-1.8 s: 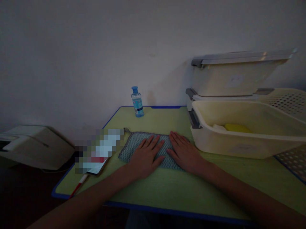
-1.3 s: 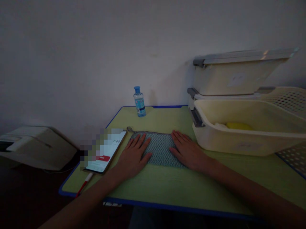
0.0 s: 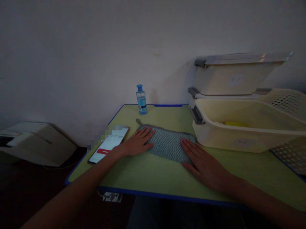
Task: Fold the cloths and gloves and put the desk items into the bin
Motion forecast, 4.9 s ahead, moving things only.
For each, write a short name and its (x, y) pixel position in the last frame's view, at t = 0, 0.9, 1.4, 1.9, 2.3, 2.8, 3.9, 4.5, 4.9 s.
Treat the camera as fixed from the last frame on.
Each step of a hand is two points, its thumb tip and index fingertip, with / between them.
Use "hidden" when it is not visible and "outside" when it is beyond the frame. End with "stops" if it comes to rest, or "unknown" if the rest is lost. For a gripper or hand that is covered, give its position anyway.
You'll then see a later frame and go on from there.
grey knitted cloth with hanging loop: (166, 144) (172, 148) (171, 151) (172, 175) (165, 156) stops
right hand: (183, 163)/(180, 144) (189, 172)/(180, 164) (203, 169)/(187, 168) unknown

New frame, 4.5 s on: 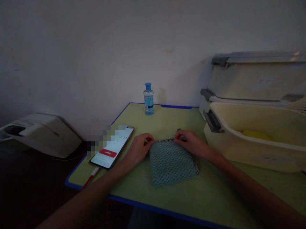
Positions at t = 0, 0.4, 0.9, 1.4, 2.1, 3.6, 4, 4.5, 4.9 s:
grey knitted cloth with hanging loop: (173, 162) (172, 161) (173, 162) (172, 163) (172, 161) (167, 162) (166, 163) (170, 161) (172, 158)
left hand: (153, 141)/(154, 143) (154, 141)/(155, 143) (154, 142)/(155, 145) (154, 142)/(155, 144) (153, 141)/(154, 143) (172, 169)/(168, 144) (172, 181)/(168, 144) (171, 181)/(169, 148) (167, 174)/(171, 167)
right hand: (175, 140)/(175, 143) (175, 138)/(177, 141) (176, 140)/(175, 144) (176, 139)/(176, 143) (172, 139)/(171, 141) (159, 168)/(158, 142) (163, 171)/(161, 145) (176, 169)/(171, 151) (179, 167)/(181, 162)

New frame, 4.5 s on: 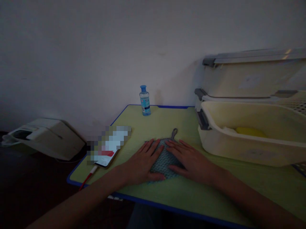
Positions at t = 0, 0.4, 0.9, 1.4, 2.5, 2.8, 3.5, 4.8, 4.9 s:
grey knitted cloth with hanging loop: (164, 159) (166, 156) (161, 142) (163, 134) stops
left hand: (164, 177)/(163, 147) (161, 171)/(165, 164) (155, 139)/(156, 138) (170, 139)/(172, 142) (170, 136)/(168, 140) (168, 133)/(168, 135) (167, 132)/(168, 132) (166, 129)/(165, 129) (168, 132)/(167, 132)
right hand: (169, 166)/(165, 149) (172, 164)/(174, 159) (172, 172)/(165, 161) (185, 150)/(181, 153) (187, 144)/(177, 144) (188, 144)/(181, 144) (180, 143)/(175, 143) (173, 144)/(167, 144) (173, 143)/(167, 144)

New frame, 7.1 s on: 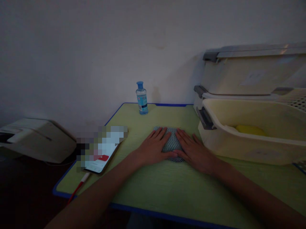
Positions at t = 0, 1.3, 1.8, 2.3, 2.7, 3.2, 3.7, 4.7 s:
grey knitted cloth with hanging loop: (170, 144) (169, 142) (169, 141) (170, 138) (172, 136) (172, 135) (172, 141) (171, 143)
left hand: (177, 154)/(170, 132) (171, 148)/(167, 131) (170, 147)/(169, 133) (168, 151)/(172, 142) (160, 143)/(170, 142) (163, 140)/(170, 139) (167, 138)/(171, 139) (168, 138)/(167, 143)
right hand: (173, 150)/(174, 134) (181, 156)/(169, 148) (181, 152)/(169, 144) (182, 147)/(170, 142) (180, 146)/(172, 141) (179, 143)/(174, 143) (179, 141)/(175, 143) (179, 142)/(177, 145)

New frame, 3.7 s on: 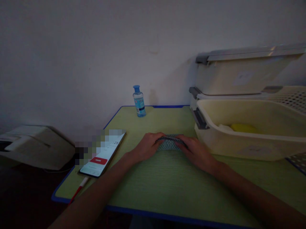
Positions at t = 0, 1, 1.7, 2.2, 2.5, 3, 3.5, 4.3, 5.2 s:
grey knitted cloth with hanging loop: (169, 142) (168, 144) (168, 145) (168, 144) (168, 145) stops
left hand: (164, 139)/(168, 140) (165, 139)/(164, 144) (165, 139)/(164, 144) (164, 139)/(164, 144) (165, 142)/(163, 146) (162, 158)/(163, 157) (163, 140)/(164, 140) (162, 138)/(165, 140) (162, 137)/(164, 140)
right hand: (176, 142)/(172, 144) (175, 142)/(174, 146) (175, 143)/(174, 147) (175, 143)/(174, 147) (176, 145)/(175, 146) (178, 158)/(177, 158) (177, 143)/(177, 141) (175, 140)/(173, 143) (177, 140)/(175, 144)

